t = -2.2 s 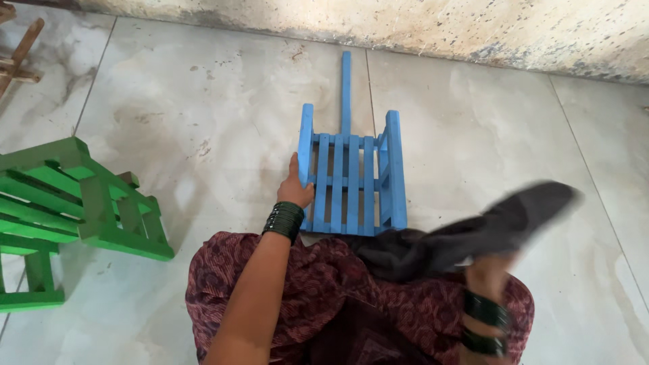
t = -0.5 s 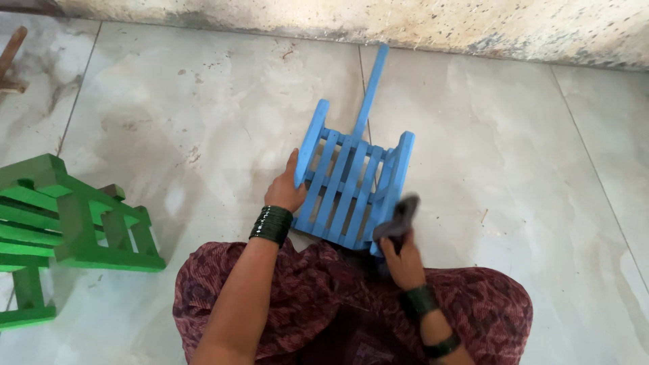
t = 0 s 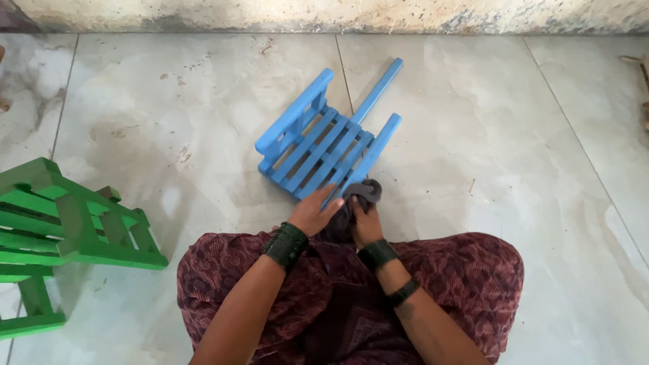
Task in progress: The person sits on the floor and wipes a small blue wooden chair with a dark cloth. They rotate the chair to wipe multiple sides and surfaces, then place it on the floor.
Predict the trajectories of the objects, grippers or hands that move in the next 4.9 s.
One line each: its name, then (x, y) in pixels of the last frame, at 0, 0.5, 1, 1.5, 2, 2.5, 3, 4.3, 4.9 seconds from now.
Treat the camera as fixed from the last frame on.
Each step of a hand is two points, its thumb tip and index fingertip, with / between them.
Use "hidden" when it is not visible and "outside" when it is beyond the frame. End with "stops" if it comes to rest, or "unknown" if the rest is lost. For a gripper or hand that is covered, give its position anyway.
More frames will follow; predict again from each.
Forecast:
small blue wooden chair: (324, 152) (324, 152) (318, 150) (315, 145) (317, 144) (315, 146) (313, 150) (310, 159) (316, 167)
dark grey cloth: (353, 206) (425, 234) (380, 224) (358, 222) (361, 229) (411, 234) (500, 219) (485, 168) (337, 159)
left hand: (341, 201)/(331, 178) (353, 213)/(341, 180) (309, 195)/(312, 178) (307, 196)/(310, 178) (314, 195)/(309, 174) (324, 187)/(312, 173) (311, 195)/(308, 174) (350, 211)/(352, 166) (339, 213)/(349, 195)
right hand: (354, 197)/(357, 185) (465, 219)/(466, 205) (401, 206)/(401, 189) (339, 204)/(345, 200) (334, 243)/(319, 228) (445, 221)/(435, 207) (573, 220)/(577, 197) (488, 169)/(498, 148) (347, 180)/(346, 124)

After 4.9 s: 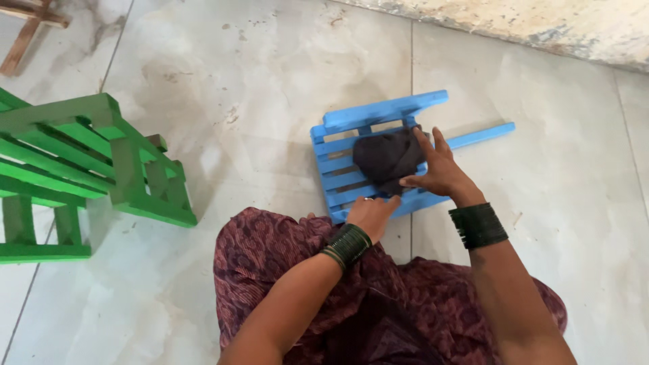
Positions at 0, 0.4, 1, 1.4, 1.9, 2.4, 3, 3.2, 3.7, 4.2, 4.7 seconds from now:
small blue wooden chair: (367, 162) (364, 160) (368, 161) (371, 163) (376, 156) (380, 157) (387, 152) (389, 152) (380, 154) (377, 156) (373, 162)
dark grey cloth: (387, 157) (376, 161) (371, 162) (404, 150) (320, 205) (340, 212) (340, 212) (340, 212) (340, 212) (327, 213) (459, 165)
left hand: (379, 217)/(395, 200) (381, 221)/(397, 200) (382, 218)/(395, 201) (384, 219)/(398, 201) (399, 214)/(403, 205) (405, 217)/(411, 206) (403, 221)/(410, 209) (405, 220)/(412, 207) (399, 215)/(407, 201) (400, 215)/(409, 199) (393, 217)/(406, 193)
right hand: (400, 186)/(415, 126) (362, 157)/(388, 122) (381, 160)/(369, 142) (395, 151)/(392, 132) (322, 213)/(310, 191) (278, 163)/(283, 161) (303, 124)/(306, 126) (288, 124)/(291, 127) (241, 165)/(224, 148) (316, 203)/(309, 199) (458, 135)/(452, 121)

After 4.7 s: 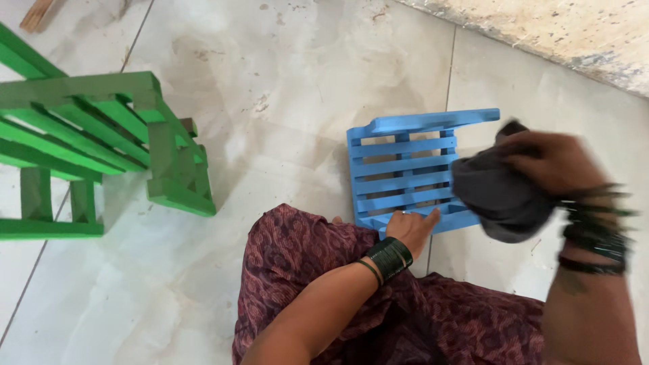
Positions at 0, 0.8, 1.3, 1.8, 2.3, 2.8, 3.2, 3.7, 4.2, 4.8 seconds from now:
small blue wooden chair: (406, 172) (408, 162) (408, 160) (403, 168) (405, 172) (411, 171) (418, 165) (411, 167) (415, 169) (423, 164)
dark grey cloth: (502, 190) (436, 175) (436, 175) (436, 175) (441, 180) (501, 175) (396, 177) (445, 168) (577, 164) outside
left hand: (419, 232)/(437, 209) (416, 238)/(426, 227) (422, 231)/(426, 230) (417, 230)/(431, 212) (409, 228)/(432, 211) (408, 231)/(432, 209) (410, 230)/(436, 208) (411, 231)/(434, 210) (413, 236)/(431, 211) (420, 222)/(438, 194)
right hand: (511, 160)/(504, 145) (352, 137)/(350, 142) (349, 151)/(346, 150) (585, 186)/(606, 195) (439, 194)/(446, 145) (503, 170)/(504, 150) (408, 174)/(394, 163) (456, 164)/(450, 143) (584, 164)/(594, 146) outside

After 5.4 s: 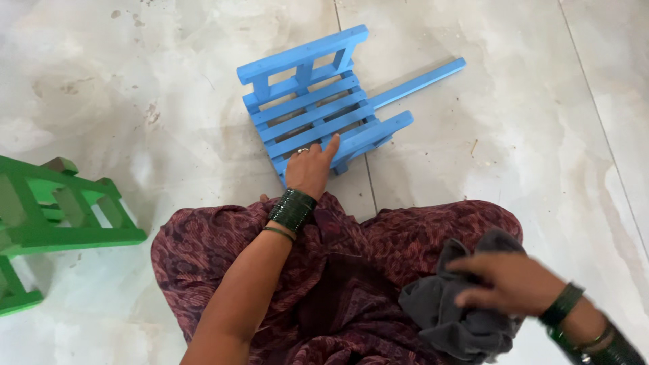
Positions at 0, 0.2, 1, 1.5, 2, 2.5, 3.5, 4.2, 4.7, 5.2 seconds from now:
small blue wooden chair: (314, 117) (313, 115) (315, 103) (310, 67) (309, 50) (304, 44) (303, 41) (297, 51) stops
dark grey cloth: (461, 302) (452, 279) (452, 279) (452, 279) (452, 279) (464, 275) (484, 282) (455, 284) (498, 288) (586, 237)
left hand: (321, 160)/(336, 134) (319, 161)/(336, 135) (280, 133)/(244, 86) (270, 108)/(242, 60) (254, 66)/(242, 28) (252, 55)/(239, 17) (266, 66)/(251, 25) (298, 96)/(255, 43) (298, 97)/(258, 45) (292, 96)/(252, 46)
right hand: (458, 303)/(448, 266) (416, 184)/(419, 130) (355, 76)/(332, 56) (344, 26)/outside (393, 58)/(388, 24) (490, 281)/(491, 246) (541, 277)/(555, 262) (491, 280)/(493, 270) (559, 264)/(568, 249) (613, 160)/(645, 135)

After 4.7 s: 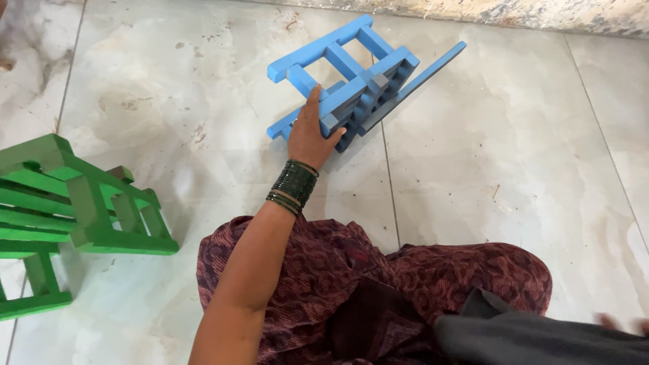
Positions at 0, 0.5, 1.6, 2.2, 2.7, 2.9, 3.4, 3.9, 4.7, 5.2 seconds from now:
small blue wooden chair: (351, 89) (350, 91) (337, 81) (334, 78) (330, 78) (324, 78) (327, 82) (321, 84) stops
dark grey cloth: (527, 337) (631, 290) (378, 137) (394, 118) (379, 88) (357, 98) (353, 112) (339, 107) (339, 102) (342, 106)
left hand: (343, 132)/(316, 85) (339, 130)/(311, 85) (314, 119)/(292, 83) (304, 114)/(286, 76) (303, 111)/(285, 75) (302, 113)/(284, 76) (304, 115)/(283, 78) (304, 118)/(284, 81) (307, 116)/(277, 76) (307, 117)/(268, 81)
right hand: (590, 317)/(598, 302) (647, 216)/outside (380, 119)/(378, 90) (396, 99)/(419, 73) (367, 82)/(380, 52) (338, 89)/(345, 58) (375, 78)/(383, 69) (343, 64)/(349, 56) (345, 70)/(359, 56) (352, 56)/(360, 49)

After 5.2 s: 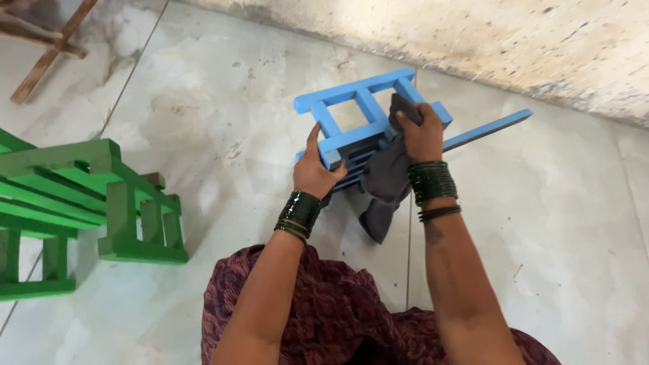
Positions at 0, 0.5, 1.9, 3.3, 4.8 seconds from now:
dark grey cloth: (387, 170) (394, 176) (354, 195) (358, 195) (391, 128)
left hand: (344, 162)/(315, 122) (345, 163)/(316, 123) (314, 144)/(318, 145) (343, 231)/(336, 223) (339, 173)/(322, 157)
right hand: (401, 113)/(410, 108) (393, 116)/(409, 109) (355, 136)/(361, 123) (354, 135)/(363, 121) (305, 102)/(302, 91)

